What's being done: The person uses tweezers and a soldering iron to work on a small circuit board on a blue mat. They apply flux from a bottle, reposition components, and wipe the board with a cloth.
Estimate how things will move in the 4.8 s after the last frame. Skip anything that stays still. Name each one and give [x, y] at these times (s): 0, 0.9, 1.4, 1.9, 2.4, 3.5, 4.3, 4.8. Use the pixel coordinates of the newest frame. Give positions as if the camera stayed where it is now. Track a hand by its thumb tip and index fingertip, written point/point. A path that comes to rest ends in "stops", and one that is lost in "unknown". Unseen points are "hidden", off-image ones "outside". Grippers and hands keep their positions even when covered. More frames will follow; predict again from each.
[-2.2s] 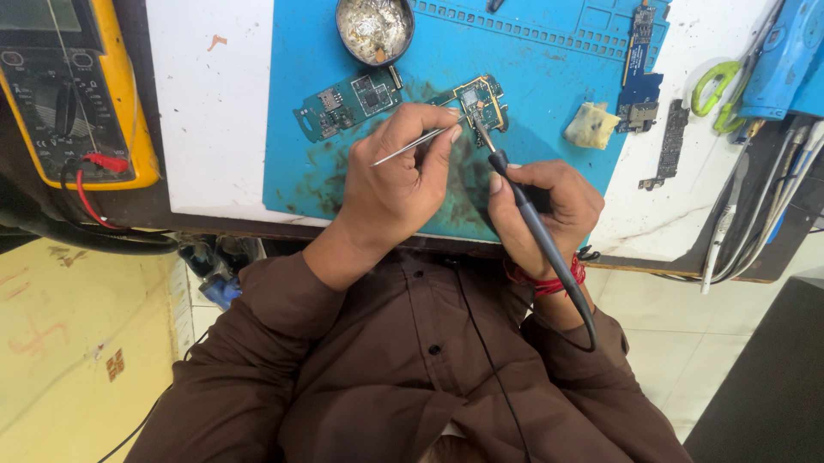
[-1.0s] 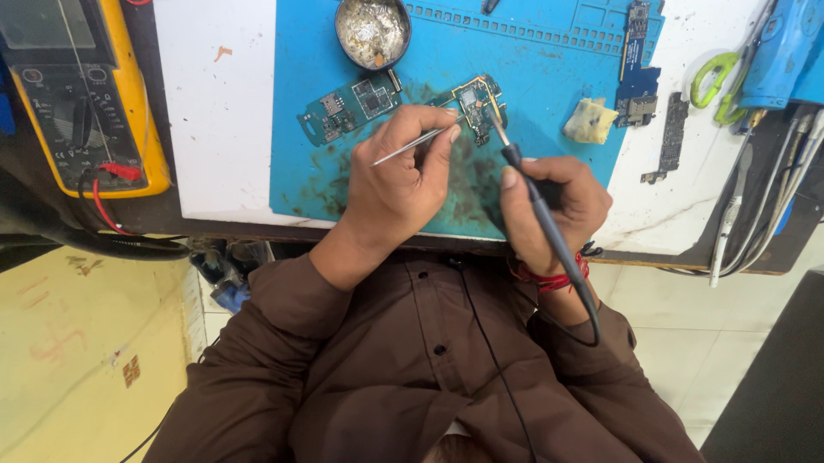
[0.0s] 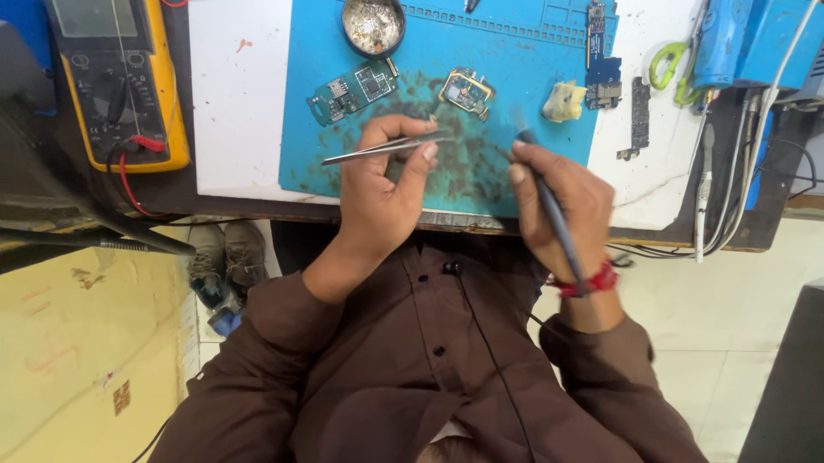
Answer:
metal tweezers: [384, 149] [339, 128] [353, 109] [366, 110] [358, 104] [369, 113] stops
soldering iron: [554, 212] [503, 166] [472, 144] [507, 150] [474, 139] [520, 173] stops
small green circuit board with a long narrow arm: [466, 94] [446, 104] [429, 94] [431, 96] [429, 99] stops
left hand: [432, 146]/[424, 129] [384, 123]/[370, 105] [405, 107]/[398, 87] [409, 104]/[403, 90] [397, 94]/[392, 84] [406, 106]/[399, 99] stops
right hand: [509, 171]/[511, 156] [499, 149]/[484, 133] [464, 129]/[454, 113] [469, 123]/[476, 94] [463, 118]/[455, 92] [472, 139]/[485, 133] stops

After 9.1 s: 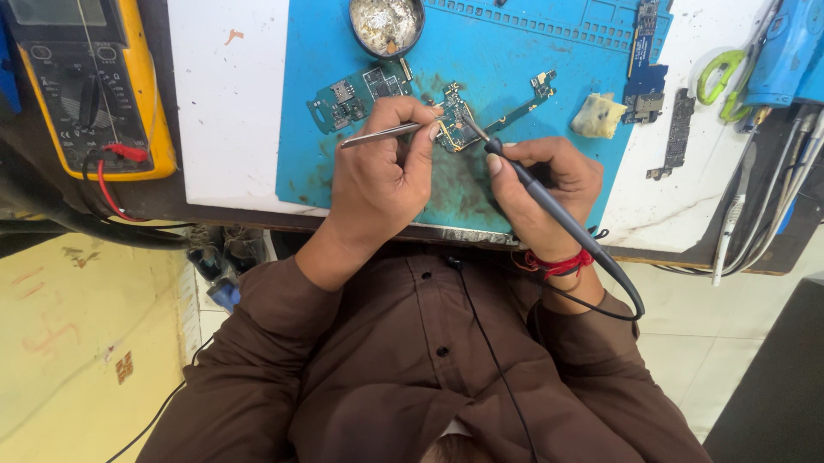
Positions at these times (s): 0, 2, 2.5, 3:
metal tweezers: [390, 132] [236, 302] [299, 276] [371, 148]
small green circuit board with a long narrow arm: [457, 125] hidden [420, 137] [455, 135]
left hand: [431, 126]/[424, 116] [279, 282]/[253, 266] [339, 259]/[323, 245] [418, 140]/[407, 123]
right hand: [496, 156]/[509, 153] [195, 25]/outside unknown

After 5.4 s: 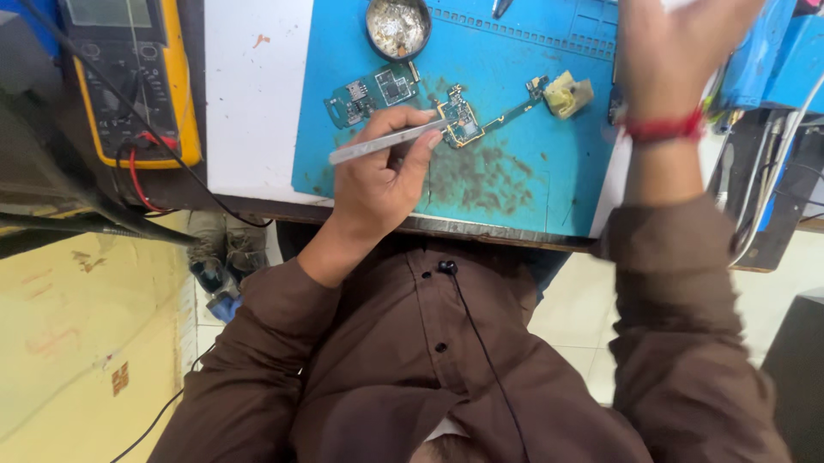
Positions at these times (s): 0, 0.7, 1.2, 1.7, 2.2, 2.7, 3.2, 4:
metal tweezers: [388, 141] [532, 158] [528, 157] stops
left hand: [435, 138]/[424, 117] [463, 164]/[431, 97] [455, 152]/[434, 100] stops
right hand: outside [492, 141]/[501, 118] [485, 137]/[489, 122] stops

